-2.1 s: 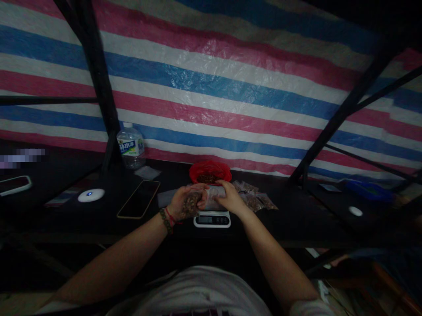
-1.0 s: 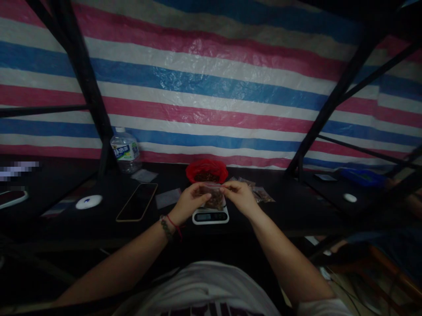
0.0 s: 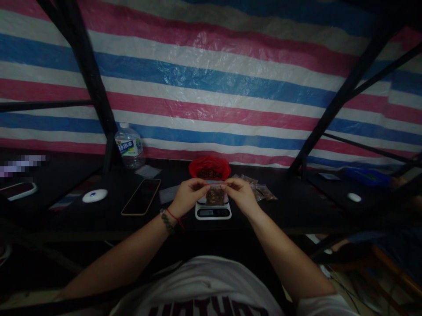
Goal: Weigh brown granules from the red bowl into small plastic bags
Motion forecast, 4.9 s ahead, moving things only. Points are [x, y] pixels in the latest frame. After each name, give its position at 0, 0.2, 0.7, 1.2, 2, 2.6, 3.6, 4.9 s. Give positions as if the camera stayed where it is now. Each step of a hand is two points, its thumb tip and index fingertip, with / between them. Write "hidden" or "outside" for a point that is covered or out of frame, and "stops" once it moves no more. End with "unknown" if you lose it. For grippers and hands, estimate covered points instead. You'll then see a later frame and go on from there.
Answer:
small clear plastic bag filled with brown granules: [215, 194] [215, 194] [214, 197] [217, 203] [217, 191] [252, 186] [243, 185] hidden
small clear zip bag: hidden hidden hidden hidden [176, 192] [176, 192] [179, 189] [214, 182]
left hand: [210, 187]/[208, 188] [211, 189]/[209, 189] [211, 190]/[211, 190] [213, 195]/[213, 196] [208, 186]/[207, 187] [188, 170]/[191, 177] [183, 196]/[183, 181] [218, 205]/[217, 196]
right hand: [221, 186]/[221, 186] [220, 188]/[220, 188] [217, 190]/[217, 190] [215, 194]/[214, 195] [216, 193]/[216, 185] [251, 179]/[257, 176] [244, 176]/[241, 176] [217, 193]/[221, 198]

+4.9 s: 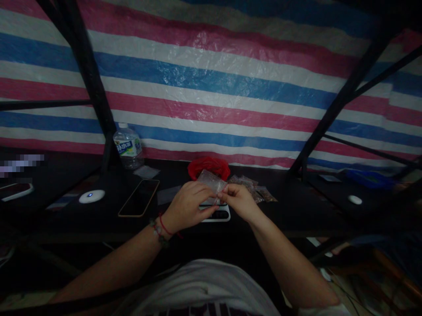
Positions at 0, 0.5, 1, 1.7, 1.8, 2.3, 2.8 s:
small clear zip bag: [211, 185] [213, 202] [213, 201] [210, 196] [204, 195] [209, 186] [205, 203]
left hand: [216, 207]/[216, 198] [217, 205]/[215, 214] [208, 204]/[203, 212] [214, 204]/[212, 206] [209, 195]/[208, 186] [202, 182]/[200, 169] [210, 215]/[216, 193]
right hand: [216, 195]/[220, 200] [213, 206]/[217, 210] [215, 205]/[220, 214] [216, 199]/[209, 202] [215, 197]/[209, 194] [217, 192]/[214, 186] [206, 209]/[204, 205]

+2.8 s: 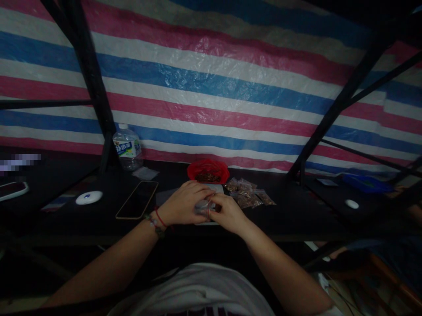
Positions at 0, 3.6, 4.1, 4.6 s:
small clear zip bag: [206, 206] [184, 171] [192, 180] [207, 194]
left hand: [210, 218]/[216, 196] [188, 173]/[190, 165] [196, 184]/[198, 182] [213, 203]/[217, 190]
right hand: [205, 211]/[203, 208] [205, 181]/[201, 179] unknown

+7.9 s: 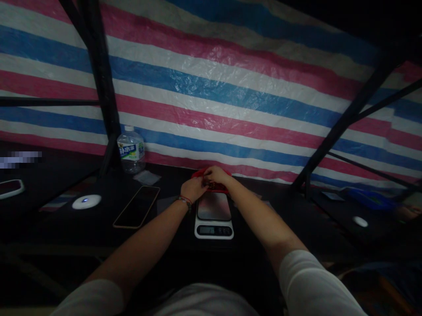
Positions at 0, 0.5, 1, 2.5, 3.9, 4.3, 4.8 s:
right hand: [206, 179]/[204, 179] [207, 180]/[201, 176] [212, 175]/[206, 174] [206, 188]/[202, 186] [206, 177]/[203, 176] [209, 175]/[203, 174] [206, 180]/[205, 171]

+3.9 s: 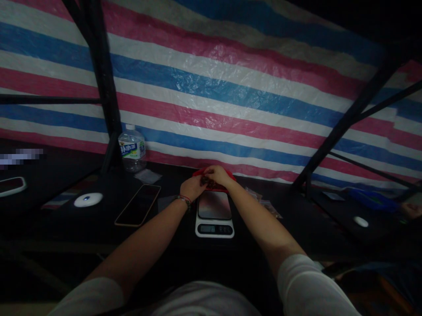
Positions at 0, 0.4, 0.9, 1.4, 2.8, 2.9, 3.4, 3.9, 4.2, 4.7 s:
small clear zip bag: hidden hidden hidden hidden [220, 199] [220, 199] [218, 199] [217, 205] [205, 191] [195, 191]
small clear plastic cup: [205, 181] [204, 179] [204, 178] [212, 178] [218, 208] [218, 208] [218, 208] [218, 208] [218, 208] [217, 201]
left hand: [207, 184]/[203, 181] [207, 183]/[204, 180] [207, 182]/[205, 178] [203, 181]/[204, 170] [211, 208]/[222, 183] [209, 208]/[221, 184] [204, 207]/[218, 180] [219, 216]/[222, 195] [212, 203]/[213, 178] [203, 199]/[202, 186]
right hand: [207, 175]/[203, 174] [210, 174]/[203, 173] [207, 178]/[205, 170] [212, 181]/[210, 170] [231, 203]/[223, 204] [231, 203]/[225, 207] [223, 208]/[220, 192] [225, 200]/[218, 198] [231, 193]/[227, 189] [211, 205]/[214, 196]

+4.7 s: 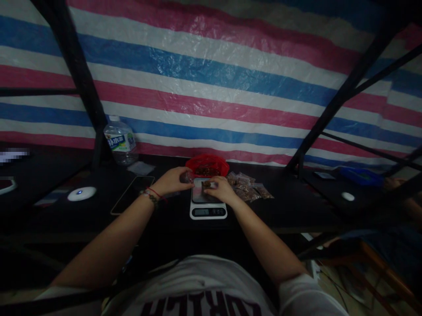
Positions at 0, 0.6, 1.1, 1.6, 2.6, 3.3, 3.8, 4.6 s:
small clear zip bag: [187, 178] [196, 183] [197, 180] [176, 169] [179, 172] [180, 174] [190, 185] [187, 186]
small clear plastic cup: [209, 186] [207, 178] [204, 175] [210, 184] [209, 186] [209, 186] [209, 186] [204, 167]
left hand: [195, 185]/[193, 174] [203, 188]/[201, 179] [205, 186]/[203, 174] [183, 164]/[180, 156] [186, 171]/[184, 166] [187, 174]/[187, 171] [198, 192]/[201, 179] [206, 175]/[204, 174]
right hand: [205, 191]/[207, 182] [204, 186]/[203, 171] [205, 180]/[200, 169] [208, 187]/[205, 177] [199, 175]/[198, 174] [205, 175]/[197, 175] [204, 174]/[199, 172] [206, 163]/[201, 162]

